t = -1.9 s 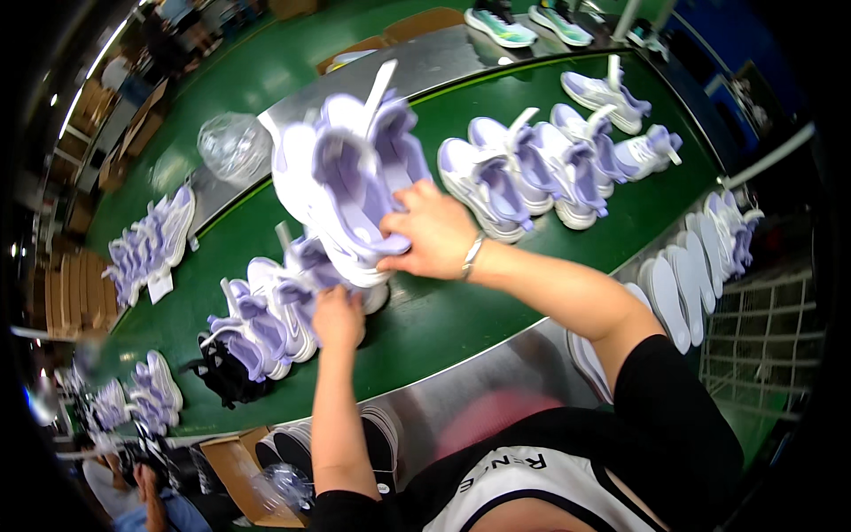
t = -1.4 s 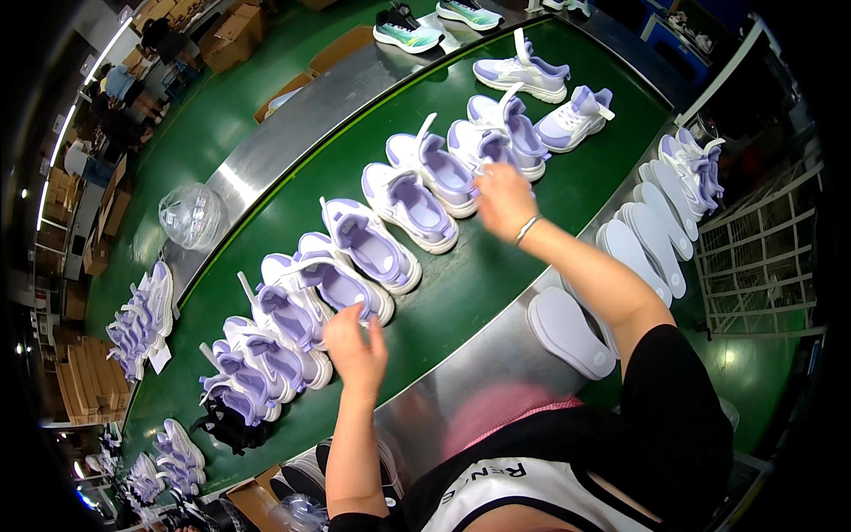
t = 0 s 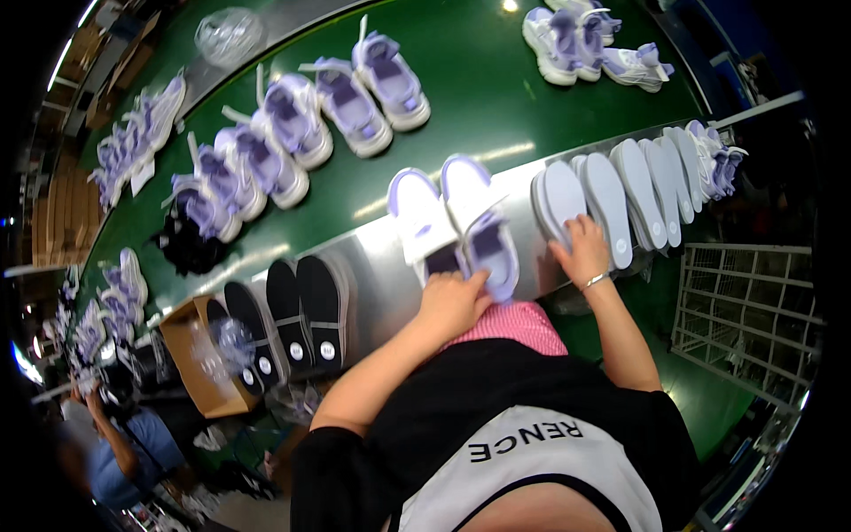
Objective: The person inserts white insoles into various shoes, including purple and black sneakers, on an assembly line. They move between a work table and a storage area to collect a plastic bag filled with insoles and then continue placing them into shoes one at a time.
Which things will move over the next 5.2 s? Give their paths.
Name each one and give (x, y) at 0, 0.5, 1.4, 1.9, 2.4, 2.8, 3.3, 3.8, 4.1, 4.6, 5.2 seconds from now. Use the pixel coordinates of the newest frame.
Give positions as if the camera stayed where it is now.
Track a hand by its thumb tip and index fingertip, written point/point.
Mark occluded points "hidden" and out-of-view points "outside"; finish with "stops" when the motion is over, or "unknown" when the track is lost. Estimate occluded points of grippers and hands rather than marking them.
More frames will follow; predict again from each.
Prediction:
white and purple sneaker: (425, 230) (417, 240) (429, 239) (431, 230) (436, 225) (436, 231) (426, 248) (433, 235) stops
white and purple sneaker: (480, 223) (483, 227) (502, 210) (502, 210) (502, 210) (502, 210) (502, 210) (513, 217) stops
white insole: (566, 210) (580, 207) (455, 257) hidden hidden hidden hidden hidden hidden hidden hidden
white insole: (608, 209) (608, 209) (608, 209) (608, 209) (608, 209) (608, 209) (608, 209) (628, 210) (551, 259) hidden hidden
left hand: (486, 302)/(483, 276) (479, 292)/(467, 277) (416, 208)/(422, 219) (439, 244)/(427, 216) (437, 243)/(425, 212) (440, 243)/(434, 218) (414, 250)/(395, 220) (513, 191)/(496, 181) (516, 202)/(501, 188) stops
right hand: (558, 245)/(569, 224) (581, 225)/(592, 216) (474, 281)/(477, 259) (453, 271)/(460, 266) (450, 259)/(454, 251) (484, 289)/(480, 280) (560, 219)/(557, 202) (627, 210)/(629, 214) (543, 249)/(549, 246) (532, 251)/(539, 243) (532, 240)/(533, 232)

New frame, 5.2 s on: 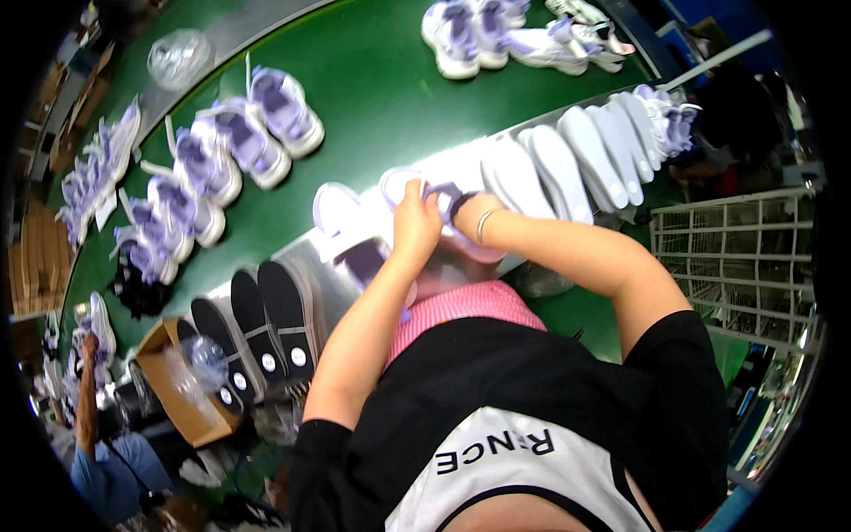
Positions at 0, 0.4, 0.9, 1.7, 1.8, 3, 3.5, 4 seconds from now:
white and purple sneaker: (355, 241) (355, 241) (343, 223) (297, 102) stops
white and purple sneaker: (440, 213) (437, 210) (397, 216) (344, 97) stops
white and purple sneaker: (451, 39) (451, 39) (451, 39) (440, 27) (442, 25) (415, 179) (446, 209) (440, 206)
white and purple sneaker: (488, 32) (488, 32) (488, 32) (477, 27) (477, 26) (459, 171) (477, 164) (477, 164)
white and purple sneaker: (547, 48) (547, 48) (547, 48) (536, 53) (538, 51) (502, 41) stops
white insole: (517, 180) (517, 180) (517, 180) (517, 180) (517, 180) (533, 191) (559, 171) hidden
left hand: (434, 196)/(425, 182) (432, 198)/(420, 182) (400, 239)/(364, 196) (479, 69)/(467, 50) (475, 66)/(463, 51) (473, 248)/(459, 224) (438, 218)/(414, 194) (434, 189)/(425, 186)
right hand: (462, 232)/(465, 223) (496, 262)/(490, 258) (423, 288)/(420, 276) (559, 50)/(560, 51) (559, 49)/(560, 50) (534, 188)/(540, 177) (550, 186)/(558, 178) (462, 244)/(461, 235)

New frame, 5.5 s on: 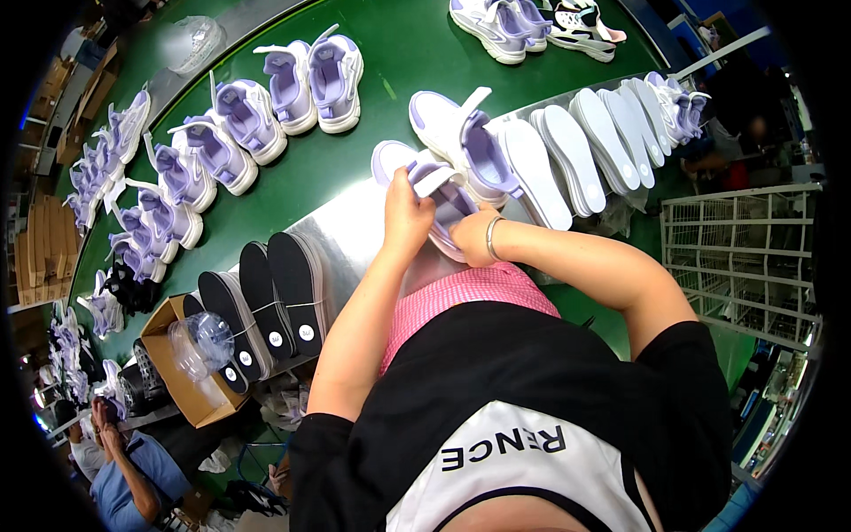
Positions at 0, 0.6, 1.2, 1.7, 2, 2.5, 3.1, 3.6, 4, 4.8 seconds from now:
white and purple sneaker: (428, 194) (399, 192) (399, 192) (399, 192) (399, 192) (399, 192) (405, 186) (382, 129) (360, 58) (360, 58)
white and purple sneaker: (464, 146) (464, 146) (470, 174) (466, 176) (468, 177) (470, 178) (482, 177) (452, 132) (423, 54) (423, 54)
white and purple sneaker: (487, 28) (487, 28) (487, 28) (487, 28) (487, 28) (487, 28) (487, 28) (487, 28) (482, 31) (457, 154)
white and purple sneaker: (520, 19) (520, 19) (520, 19) (520, 19) (520, 19) (520, 19) (520, 19) (520, 19) (509, 14) (515, 134)
white insole: (576, 158) (577, 154) (535, 209) (494, 189) hidden hidden hidden hidden hidden hidden
left hand: (420, 196)/(409, 167) (423, 168)/(388, 119) (469, 154)/(453, 142) (460, 161)/(447, 150) (464, 164)/(452, 149) (467, 160)/(455, 147) (475, 186)/(443, 154) (427, 138)/(408, 95) (423, 84)/(408, 56) (465, 191)/(410, 174)
right hand: (473, 257)/(464, 247) (570, 172)/(585, 162) (528, 208)/(535, 214) (512, 219)/(518, 212) (491, 211)/(490, 208) (485, 198)/(484, 195) (510, 237)/(506, 232) (495, 123)/(487, 108) (506, 62)/(502, 44) (492, 230)/(496, 213)

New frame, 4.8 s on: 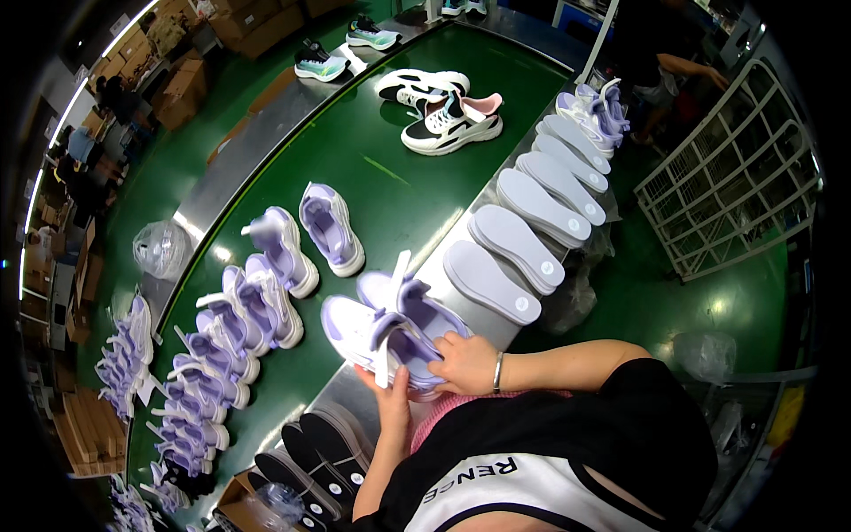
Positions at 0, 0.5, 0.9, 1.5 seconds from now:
white and purple sneaker: (382, 347) (391, 361) (399, 360) (403, 354)
white and purple sneaker: (419, 311) (430, 324) stops
white insole: (492, 282) (475, 273) (480, 271) (428, 368)
left hand: (406, 368)/(362, 359) (384, 366)/(377, 356) (399, 368)/(373, 355) (393, 344)/(381, 336)
right hand: (442, 390)/(442, 372) (474, 299)/(481, 279) (476, 294)/(488, 274) (457, 379)/(459, 371)

